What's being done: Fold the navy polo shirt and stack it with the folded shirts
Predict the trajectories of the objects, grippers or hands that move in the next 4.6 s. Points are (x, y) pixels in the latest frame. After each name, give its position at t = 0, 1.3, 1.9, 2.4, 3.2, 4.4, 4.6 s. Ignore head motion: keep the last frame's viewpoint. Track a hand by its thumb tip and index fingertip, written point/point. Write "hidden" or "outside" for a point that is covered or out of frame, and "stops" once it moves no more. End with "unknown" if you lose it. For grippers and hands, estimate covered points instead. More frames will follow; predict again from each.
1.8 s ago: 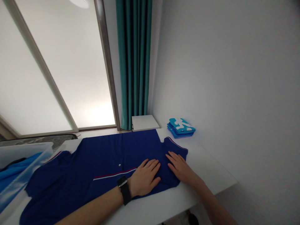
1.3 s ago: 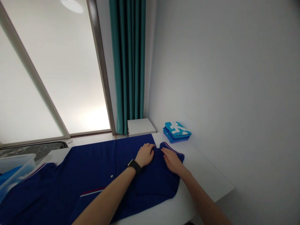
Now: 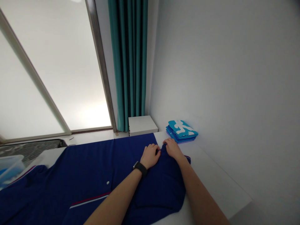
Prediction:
left hand: (160, 151)/(159, 152) (152, 149)/(153, 149) (161, 153)/(163, 148) (160, 157)/(158, 155) (160, 157)/(157, 155) (153, 145)/(155, 147) (151, 143)/(153, 144)
right hand: (168, 145)/(163, 144) (159, 150)/(157, 149) (169, 144)/(163, 143) (161, 153)/(161, 145) (170, 158)/(169, 148) (186, 154)/(188, 157) (184, 151)/(186, 153)

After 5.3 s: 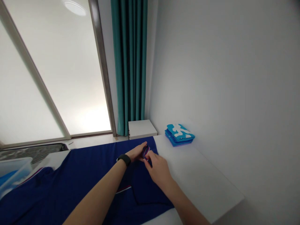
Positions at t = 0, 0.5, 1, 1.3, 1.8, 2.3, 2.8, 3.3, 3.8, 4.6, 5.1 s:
left hand: (148, 140)/(150, 149) (140, 154)/(142, 152) (141, 155)/(143, 152) (139, 155)/(140, 151) (139, 156)/(141, 151) (138, 155)/(142, 151) (138, 156)/(140, 154) (138, 156)/(140, 154) (139, 157)/(139, 152) (140, 157)/(140, 154) (140, 158)/(140, 155)
right hand: (146, 159)/(146, 160) (158, 148)/(153, 149) (156, 152)/(152, 149) (156, 152)/(152, 148) (137, 180)/(138, 181) (138, 182)/(131, 183) (146, 163)/(140, 164) (154, 149)/(152, 152) (157, 149)/(154, 152) (156, 151)/(157, 154) (157, 150)/(158, 153)

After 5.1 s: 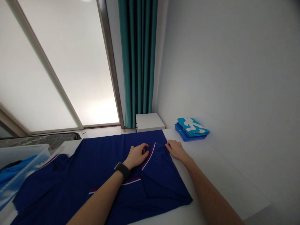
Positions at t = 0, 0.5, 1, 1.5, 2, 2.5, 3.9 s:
left hand: (149, 151)/(149, 148) (155, 142)/(156, 140) (155, 143)/(153, 144) (162, 160)/(163, 158) (149, 176)/(150, 176) (164, 145)/(165, 145) (150, 178)/(151, 170)
right hand: (167, 144)/(167, 147) (165, 147)/(166, 147) (166, 145)/(167, 147) (167, 145)/(166, 145) (170, 145)/(168, 144) (181, 187)/(179, 184) (179, 165)/(173, 165)

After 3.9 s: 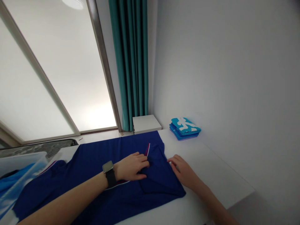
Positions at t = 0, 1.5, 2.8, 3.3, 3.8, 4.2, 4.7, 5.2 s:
left hand: (146, 177)/(147, 169) (135, 160)/(140, 157) (161, 146)/(160, 145) (160, 146)/(159, 146) (144, 147)/(142, 149) (139, 164)/(135, 166) (134, 165)/(131, 168) (133, 165)/(130, 168)
right hand: (172, 163)/(167, 163) (177, 184)/(170, 171) (164, 186)/(161, 167) (164, 192)/(160, 171) (165, 192)/(160, 172) (165, 191)/(159, 172) (165, 191)/(160, 171) (167, 193)/(162, 173)

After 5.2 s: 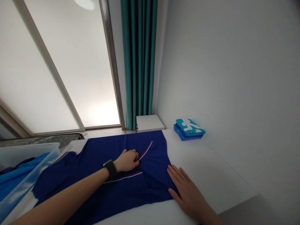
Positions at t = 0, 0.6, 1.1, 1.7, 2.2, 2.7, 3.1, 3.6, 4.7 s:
left hand: (139, 160)/(136, 163) (172, 169)/(172, 157) (163, 155)/(160, 146) (159, 155)/(160, 146) (157, 157)/(157, 148) (147, 153)/(148, 145) (125, 158)/(129, 149) (112, 168)/(118, 161) (117, 167)/(122, 163)
right hand: (171, 189)/(166, 169) (174, 188)/(169, 172) (174, 188)/(168, 172) (170, 165)/(164, 155) (159, 157)/(159, 148) (158, 156)/(159, 147) (158, 156)/(159, 148) (155, 157)/(158, 148) (147, 155)/(145, 148)

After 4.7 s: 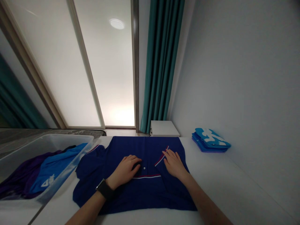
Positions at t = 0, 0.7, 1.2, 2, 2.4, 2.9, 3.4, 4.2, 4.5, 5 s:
left hand: (139, 165)/(143, 162) (157, 163)/(155, 164) (156, 163)/(155, 166) (153, 163)/(155, 164) (174, 162)/(177, 154) (171, 156)/(172, 149) (183, 163)/(180, 153) (183, 164)/(180, 153) unknown
right hand: (165, 159)/(162, 151) (170, 147)/(165, 147) (169, 146)/(167, 147) (183, 147)/(177, 145) (187, 152)/(182, 149) (182, 154)/(180, 152) (182, 154)/(180, 151) (187, 164)/(182, 155) (187, 174)/(181, 163) (191, 185)/(184, 169)

